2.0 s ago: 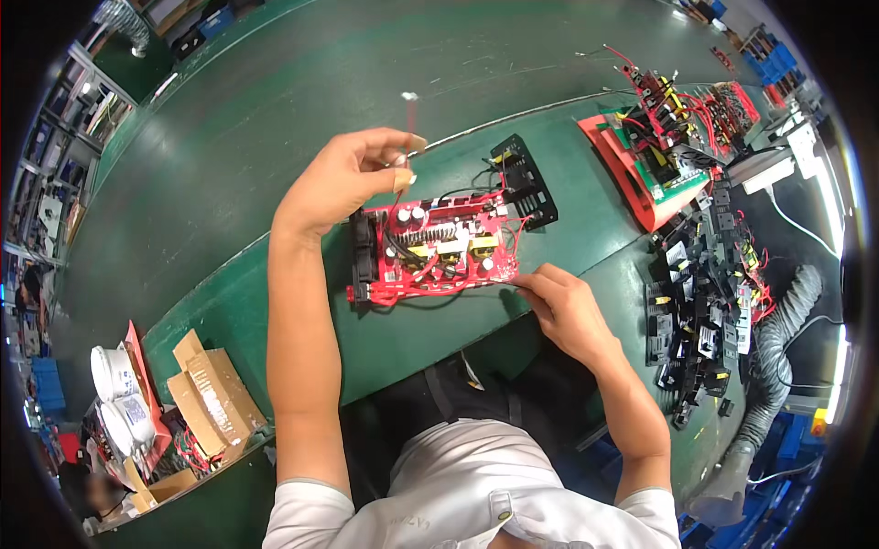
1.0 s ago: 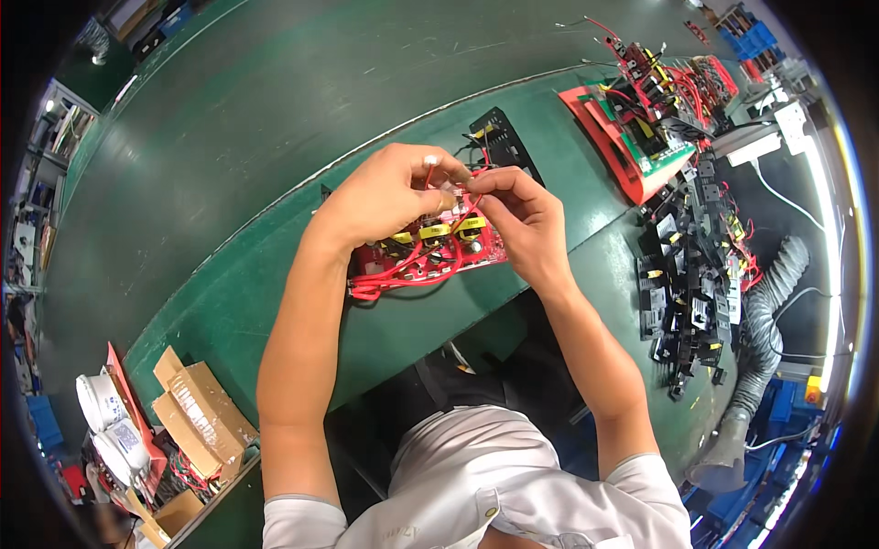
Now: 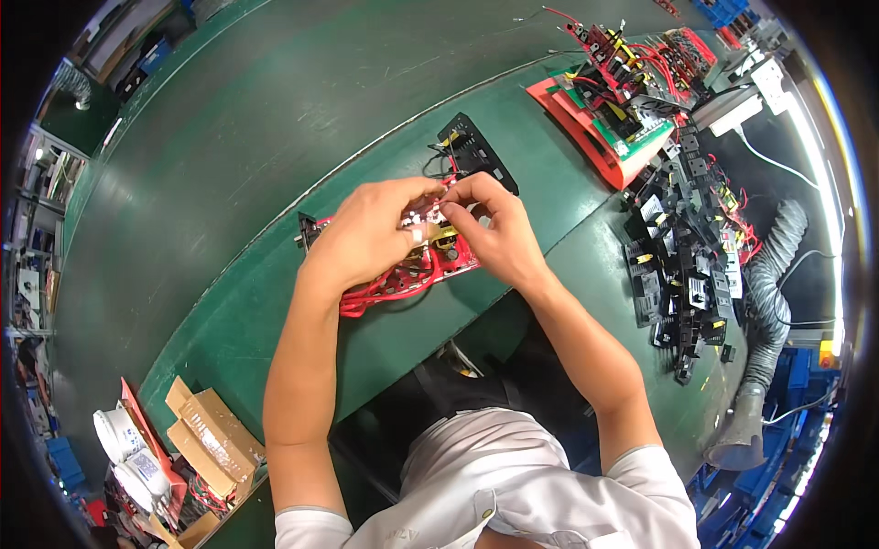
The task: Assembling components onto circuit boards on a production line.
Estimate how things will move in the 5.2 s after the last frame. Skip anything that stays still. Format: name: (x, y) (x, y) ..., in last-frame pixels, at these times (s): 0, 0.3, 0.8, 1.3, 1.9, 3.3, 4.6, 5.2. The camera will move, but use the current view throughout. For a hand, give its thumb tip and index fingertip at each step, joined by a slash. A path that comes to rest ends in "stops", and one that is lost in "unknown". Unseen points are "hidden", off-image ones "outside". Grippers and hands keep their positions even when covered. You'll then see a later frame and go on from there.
red circuit board with fan and wired black panel: (415, 254) (415, 254) (415, 254) (410, 247) (409, 248) (413, 246) (399, 241) (399, 241)
left hand: (435, 233)/(435, 186) (431, 223)/(423, 209) (418, 218)/(407, 202) (385, 243)/(409, 220) (392, 265)/(414, 234) (392, 250)/(417, 230) (417, 271)/(397, 224) (432, 282)/(419, 243)
right hand: (447, 207)/(448, 202) (446, 206)/(449, 203) (438, 199)/(440, 192) (440, 205)/(436, 194) (451, 216)/(431, 208) (443, 215)/(429, 207) (427, 263)/(418, 257) (426, 257)/(427, 256)

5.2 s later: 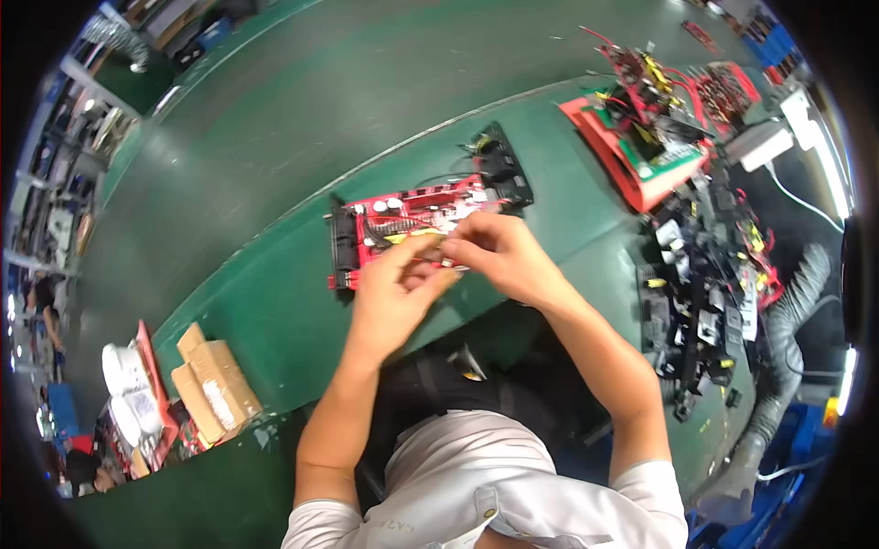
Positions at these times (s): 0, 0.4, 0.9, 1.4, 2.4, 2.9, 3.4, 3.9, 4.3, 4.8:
left hand: (448, 271)/(442, 234) (471, 240)/(461, 215) (484, 220)/(473, 221) (447, 225)/(452, 210) (460, 251)/(443, 214) (457, 243)/(440, 217) stops
right hand: (445, 246)/(447, 247) (484, 223)/(486, 225) (504, 200)/(507, 205) (469, 208)/(465, 211) (469, 214)/(474, 208) (467, 214)/(473, 212) (470, 227)/(473, 222) (472, 214)/(479, 211) stops

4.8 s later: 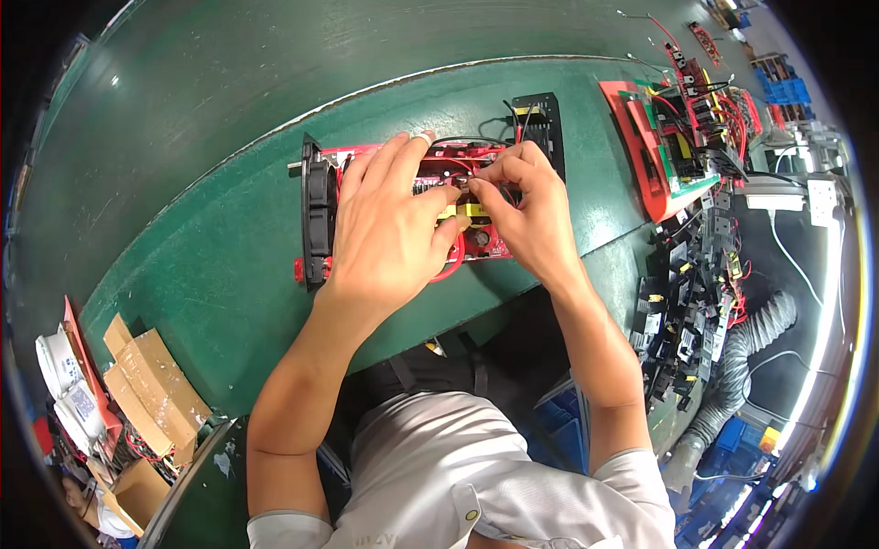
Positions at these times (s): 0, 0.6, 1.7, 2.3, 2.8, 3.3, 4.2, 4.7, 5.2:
red circuit board with fan and wired black panel: (424, 209) (423, 210) (424, 207) (425, 208) (424, 202) (447, 218) (197, 95) (154, 237) (154, 237)
black plastic socket panel: hidden hidden hidden hidden hidden hidden (740, 359) (740, 359) (715, 287)
right hand: (478, 182)/(485, 180) (480, 182)/(486, 180) (484, 184)/(489, 180) (478, 183)/(486, 180) (474, 176)/(479, 172) (461, 384)/(456, 387) (416, 380)/(421, 354) (444, 399)/(439, 370) (697, 287)/(717, 272)

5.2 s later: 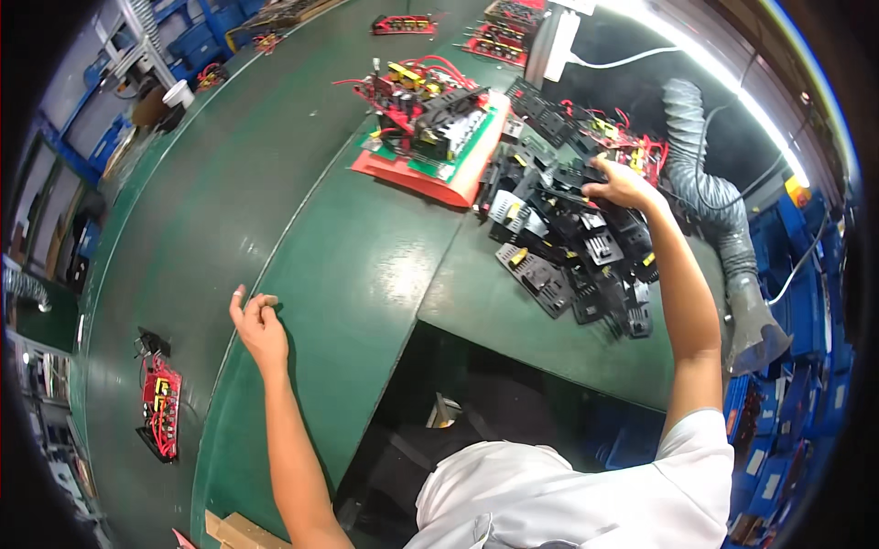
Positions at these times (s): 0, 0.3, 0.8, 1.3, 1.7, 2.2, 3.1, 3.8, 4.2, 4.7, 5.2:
black plastic socket panel: (604, 167) (602, 150) (407, 282) (425, 266) (410, 270) (408, 271) (452, 259) (421, 255) (418, 271) (427, 255) (429, 253)
red circuit board with fan and loose wires: (420, 97) (420, 97) (420, 97) (420, 97) (420, 97) (423, 94) (425, 92) (425, 92) (420, 99) (358, 85) (300, 354)
left hand: (267, 303)/(272, 295) (280, 293)/(277, 285) (373, 297)/(375, 266) (399, 317)/(389, 287) (419, 127)/(410, 92) (442, 122)/(431, 95) (263, 326)/(262, 306) (279, 242)/(268, 229) (445, 115)/(440, 101) (299, 145)/(313, 119) (241, 402)/(256, 387)
right hand: (587, 188)/(594, 155) (606, 174)/(615, 137) (437, 297)/(427, 211) (413, 276)/(398, 254) (396, 299)/(389, 261) (397, 299)/(395, 258) (453, 271)/(442, 250) (421, 270)/(408, 268) (407, 284)/(398, 278) (427, 247)/(405, 259) (437, 241)/(407, 251)

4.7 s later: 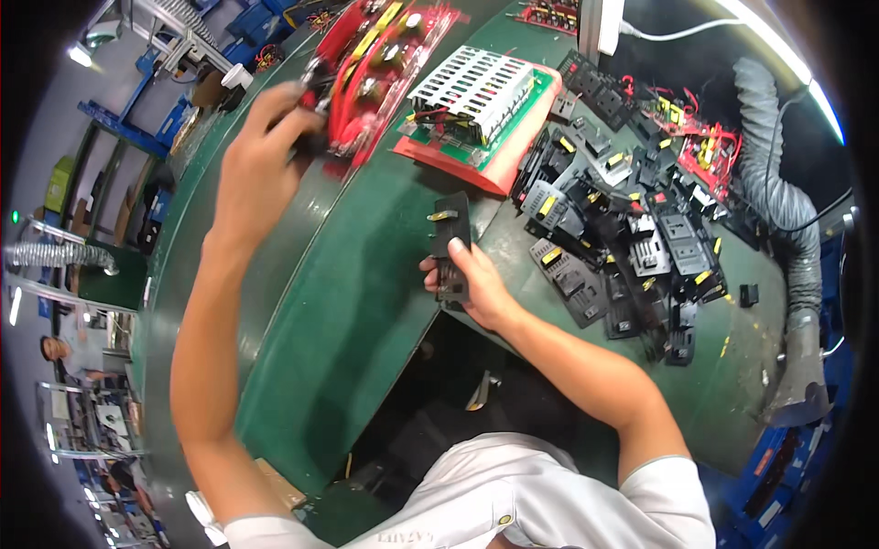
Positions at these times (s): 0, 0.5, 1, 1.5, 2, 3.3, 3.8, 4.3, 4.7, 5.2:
black plastic socket panel: (452, 247) (458, 243) (426, 233) (380, 229) (364, 234) (346, 247) (375, 241) (369, 240) (365, 249) (366, 248)
red circuit board with fan and loose wires: (371, 75) (336, 328) (329, 332) stops
left hand: (308, 147)/(315, 123) (276, 367)/(289, 356) (355, 256)/(350, 225) (345, 241)/(344, 227) (344, 245)/(345, 237) (289, 238)/(292, 225) (311, 228)/(318, 218) (343, 248)/(347, 242) stops
right hand: (456, 238)/(436, 247) (467, 231)/(439, 239) (427, 225)/(415, 224) (377, 234)/(371, 219) (362, 243)/(365, 211) (347, 263)/(352, 226) (372, 249)/(369, 225) (366, 253)/(363, 225) stops

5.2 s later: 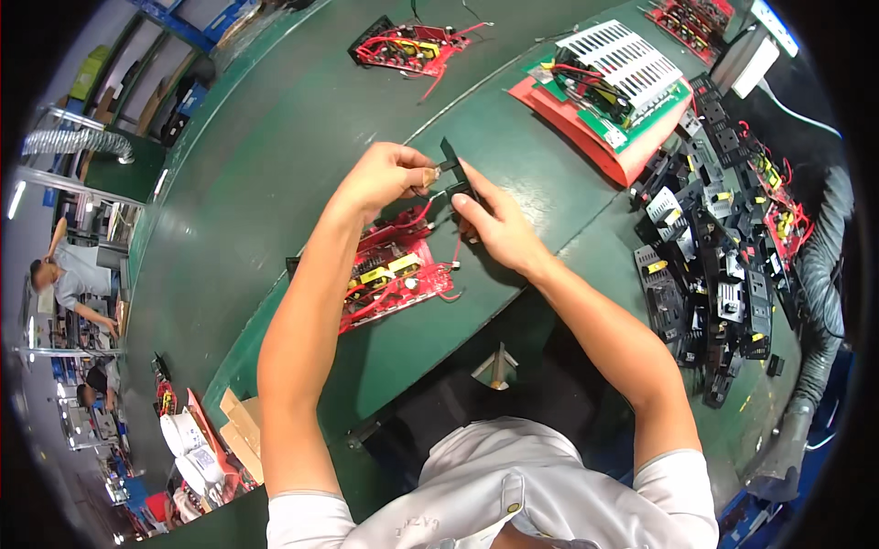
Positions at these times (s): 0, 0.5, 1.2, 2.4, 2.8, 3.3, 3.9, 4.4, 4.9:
black plastic socket panel: (459, 184) (469, 172) (432, 163) (422, 173) (420, 187) (421, 194) (408, 193) (418, 206) (464, 183)
left hand: (432, 171)/(434, 168) (332, 249)/(343, 217) (385, 214)/(390, 197) (388, 218)/(384, 195) (340, 192)/(348, 174) (362, 185)/(369, 175) (366, 193)/(368, 180) (384, 196)/(380, 188) (428, 267)/(432, 239)
right hand: (457, 198)/(458, 160) (465, 181)/(457, 158) (425, 164)/(429, 144) (405, 195)/(415, 163) (402, 209)/(417, 149) (402, 210)/(411, 154) (396, 221)/(401, 158) (404, 232)/(415, 170) (477, 186)/(486, 140)

